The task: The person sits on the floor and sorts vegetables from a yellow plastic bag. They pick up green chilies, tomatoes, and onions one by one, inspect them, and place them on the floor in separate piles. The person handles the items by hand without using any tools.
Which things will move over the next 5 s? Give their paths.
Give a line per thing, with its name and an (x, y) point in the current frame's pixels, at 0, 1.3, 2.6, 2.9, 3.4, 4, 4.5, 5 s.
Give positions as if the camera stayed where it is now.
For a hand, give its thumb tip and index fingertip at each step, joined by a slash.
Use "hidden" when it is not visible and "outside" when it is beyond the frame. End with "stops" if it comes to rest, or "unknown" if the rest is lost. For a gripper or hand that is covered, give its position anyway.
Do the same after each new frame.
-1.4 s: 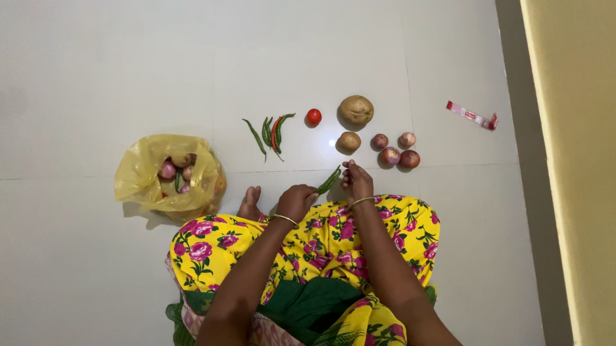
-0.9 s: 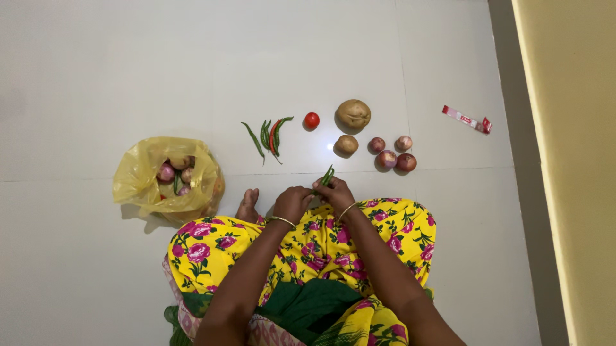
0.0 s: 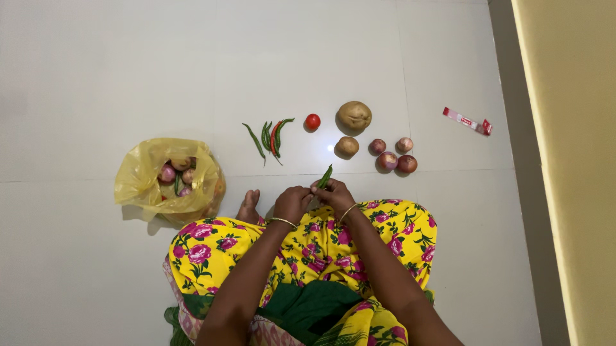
right hand: (313, 189)/(313, 186) (314, 189)/(313, 186) (336, 170)/(329, 173) (315, 188)/(313, 182) (321, 181)/(321, 183) (330, 171)/(325, 177) (315, 185)/(314, 186) (337, 172)/(333, 173)

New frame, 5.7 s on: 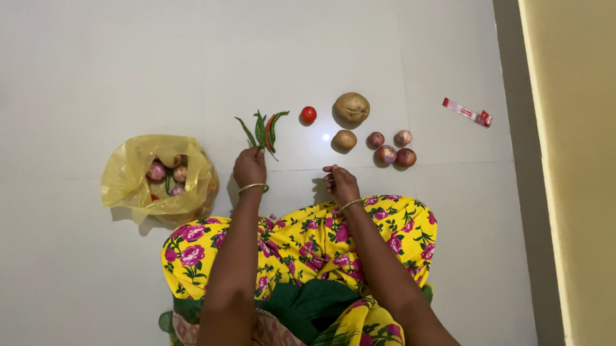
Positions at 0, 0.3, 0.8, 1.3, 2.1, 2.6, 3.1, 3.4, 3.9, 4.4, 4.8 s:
left hand: (262, 150)/(259, 150) (259, 147)/(255, 149) (260, 148)/(256, 152) (260, 149)/(256, 152) (244, 132)/(235, 124) (167, 168)/(161, 173) (189, 188)/(163, 173) (188, 186)/(163, 172) (186, 182)/(166, 170) (184, 182)/(169, 171) (179, 170)/(159, 161)
right hand: (335, 167)/(326, 172) (329, 170)/(320, 176) (327, 171)/(319, 176) stops

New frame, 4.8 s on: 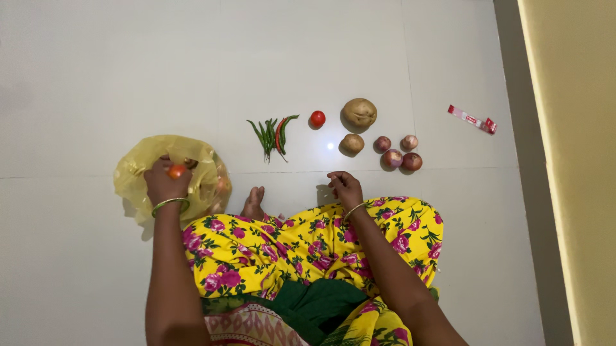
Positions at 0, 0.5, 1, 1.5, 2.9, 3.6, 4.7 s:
red tomato: (176, 171) (301, 172) (316, 185) (308, 176) stops
left hand: (190, 170)/(171, 160) (300, 168)/(294, 162) (324, 189)/(316, 176) (314, 181)/(307, 168) (314, 179)/(306, 164) (314, 178)/(309, 167) (308, 176)/(302, 168)
right hand: (333, 177)/(329, 176) (326, 180)/(326, 168) (315, 200)/(316, 172) (312, 198)/(317, 165) (314, 199)/(318, 163) (311, 196)/(318, 165) (312, 199)/(313, 165)

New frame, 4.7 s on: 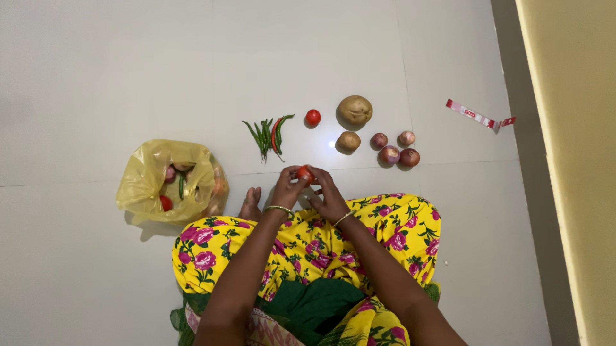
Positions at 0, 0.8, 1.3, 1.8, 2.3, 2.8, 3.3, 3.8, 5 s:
left hand: (306, 177)/(300, 169) (302, 173)/(298, 165) (313, 184)/(306, 171) (305, 177)/(298, 166) (306, 181)/(298, 169) (310, 186)/(308, 173) (298, 173)/(292, 165) (316, 186)/(306, 172) (304, 176)/(298, 167)

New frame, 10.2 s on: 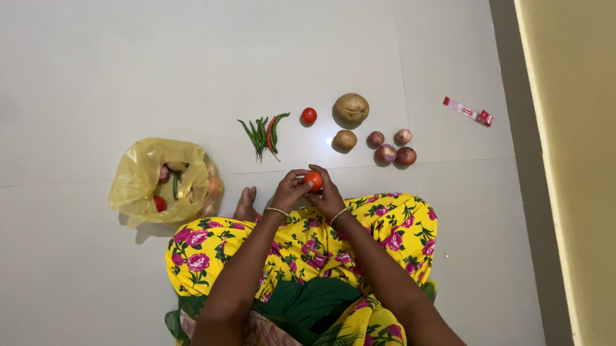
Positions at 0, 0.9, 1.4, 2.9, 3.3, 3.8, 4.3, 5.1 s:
red tomato: (313, 182) (312, 181) (304, 177) (302, 171) (311, 181) stops
left hand: (310, 183)/(309, 173) (308, 181)/(309, 172) (304, 176)/(301, 167) (302, 176)/(297, 164) (311, 184)/(308, 171) (309, 182)/(313, 172) (308, 180)/(312, 172) (307, 181)/(302, 170)

